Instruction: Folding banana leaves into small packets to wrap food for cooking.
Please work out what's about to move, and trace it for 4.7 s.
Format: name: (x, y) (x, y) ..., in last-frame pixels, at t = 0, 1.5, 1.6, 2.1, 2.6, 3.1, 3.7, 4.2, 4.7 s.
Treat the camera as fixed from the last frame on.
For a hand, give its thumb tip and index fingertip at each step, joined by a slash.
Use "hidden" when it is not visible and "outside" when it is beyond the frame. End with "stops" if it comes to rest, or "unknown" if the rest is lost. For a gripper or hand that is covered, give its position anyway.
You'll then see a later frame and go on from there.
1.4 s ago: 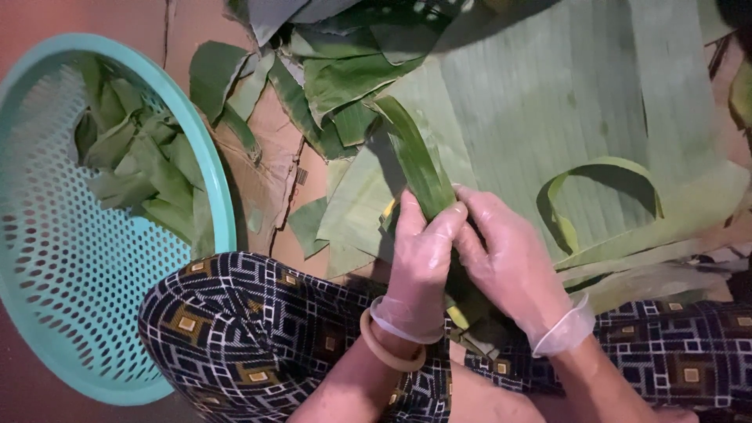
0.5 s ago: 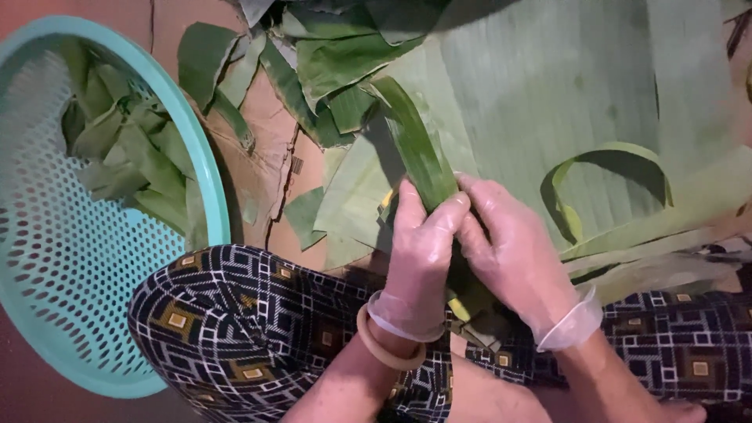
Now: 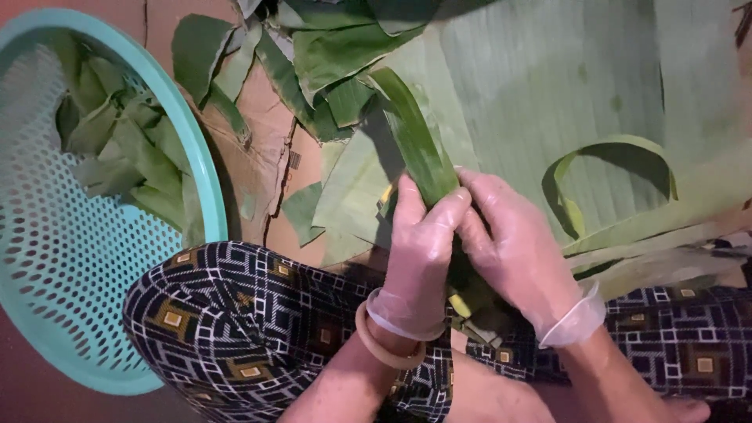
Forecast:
left hand: (457, 205)/(460, 175) (461, 209)/(463, 171) (459, 207)/(462, 172) (463, 213)/(467, 173) (467, 224)/(469, 181) (468, 218)/(470, 176) stops

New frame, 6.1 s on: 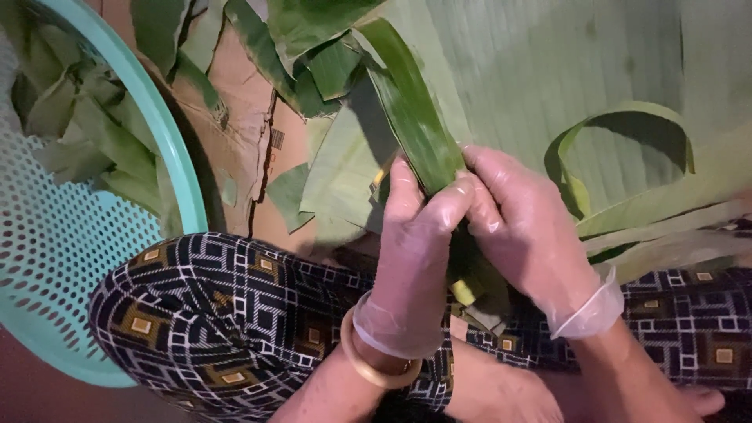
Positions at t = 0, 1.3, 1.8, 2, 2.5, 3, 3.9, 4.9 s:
folded bunch of banana leaves: (437, 165) (429, 164) (429, 158) (429, 159) (427, 163) (446, 183) (445, 149) (457, 195)
large pale banana leaf sheet: (559, 89) (559, 89) (559, 89) (559, 89) (559, 89) (559, 89) (559, 89) (531, 44)
left hand: (462, 197)/(465, 146) (447, 180)/(451, 135) (441, 178)/(449, 131) (437, 176)/(446, 128) (446, 174)/(452, 147) (434, 167)/(437, 133) (447, 163)/(451, 122) (466, 165)/(456, 144)
right hand: (465, 191)/(456, 171) (446, 197)/(452, 148) (451, 202)/(462, 146) (448, 207)/(460, 151) (444, 226)/(446, 163) (455, 225)/(456, 154) (472, 201)/(466, 147) (506, 166)/(512, 146)

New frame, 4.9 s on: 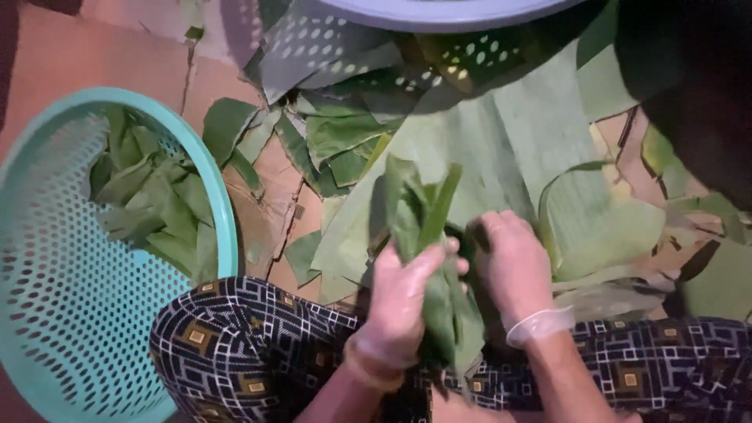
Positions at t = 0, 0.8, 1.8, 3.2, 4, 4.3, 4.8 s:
folded bunch of banana leaves: (435, 264) (398, 262) (497, 198) (445, 220) (443, 219) (420, 237) (413, 235)
large pale banana leaf sheet: (476, 176) (470, 174) (470, 174) (470, 174) (491, 148) (467, 176) (458, 197)
banana leaf piece with curled edge: hidden hidden (395, 221) (334, 257) stops
left hand: (441, 244)/(434, 229) (394, 247)/(404, 218) (360, 256)/(310, 201) (422, 238)/(419, 234) (451, 224)/(439, 192) (435, 237)/(442, 209) (420, 236)/(446, 227)
right hand: (472, 247)/(475, 233) (436, 284)/(425, 265) (495, 237)/(506, 196) (458, 244)/(462, 208) (466, 243)/(477, 199) (466, 253)/(474, 192) (473, 238)/(466, 204)

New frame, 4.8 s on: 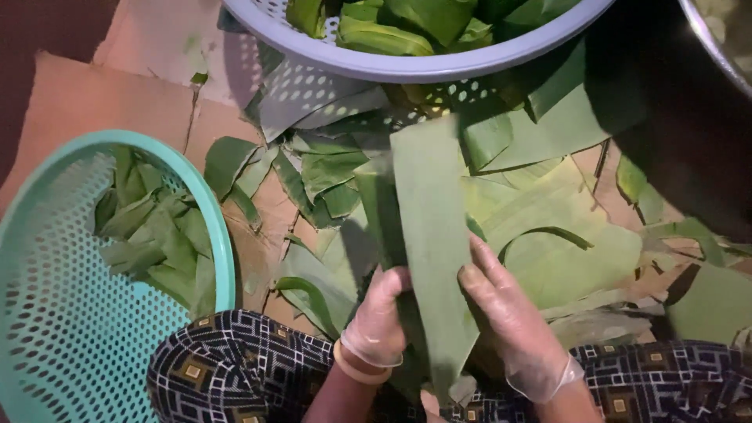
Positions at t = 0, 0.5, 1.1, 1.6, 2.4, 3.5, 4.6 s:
folded bunch of banana leaves: (405, 270) (402, 262) (400, 253) (409, 257) (412, 251) (405, 243) (406, 240)
large pale banana leaf sheet: (435, 247) (433, 229) (387, 224) (401, 221) (422, 220) (414, 216) (412, 215)
left hand: (412, 272)/(437, 262) (402, 252)/(401, 237) (394, 245)/(411, 233) (410, 260)/(418, 234) (412, 253)/(417, 230) (412, 256)/(416, 235) (415, 256)/(416, 238)
right hand: (461, 274)/(458, 238) (438, 314)/(430, 256) (419, 316)/(415, 265) (430, 309)/(422, 253) stops

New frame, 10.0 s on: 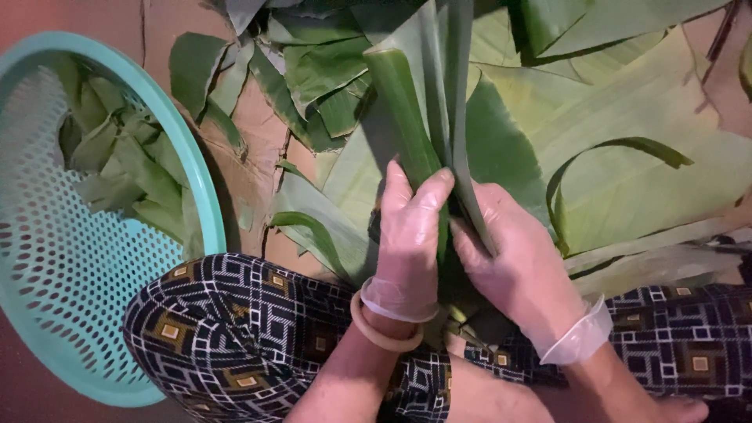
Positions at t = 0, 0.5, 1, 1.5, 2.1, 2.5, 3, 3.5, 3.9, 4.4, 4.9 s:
folded bunch of banana leaves: (432, 159) (432, 158) (433, 161) (433, 159) (436, 159) (436, 161) (453, 169) (453, 173) (457, 184) (465, 210) (472, 216)
large pale banana leaf sheet: (458, 120) (459, 120) (459, 123) (458, 121) (463, 123) (464, 125) (481, 124) (472, 97) (488, 139) (483, 160) (484, 199)
left hand: (442, 182)/(445, 162) (441, 183)/(446, 157) (443, 184)/(446, 157) (441, 183)/(443, 154) (445, 182)/(444, 153) (444, 185)/(446, 156) (444, 188)/(449, 151) (437, 187)/(439, 152) (429, 180)/(428, 146) (458, 200)/(473, 176) (474, 229)/(474, 204)
right hand: (460, 237)/(451, 185) (461, 236)/(452, 188) (462, 237)/(452, 190) (461, 237)/(452, 189) (464, 235)/(455, 193) (466, 235)/(459, 199) (475, 225)/(476, 216) (513, 209)/(511, 174) (493, 230)/(485, 225) (485, 281)/(482, 223) (489, 324)/(486, 256)

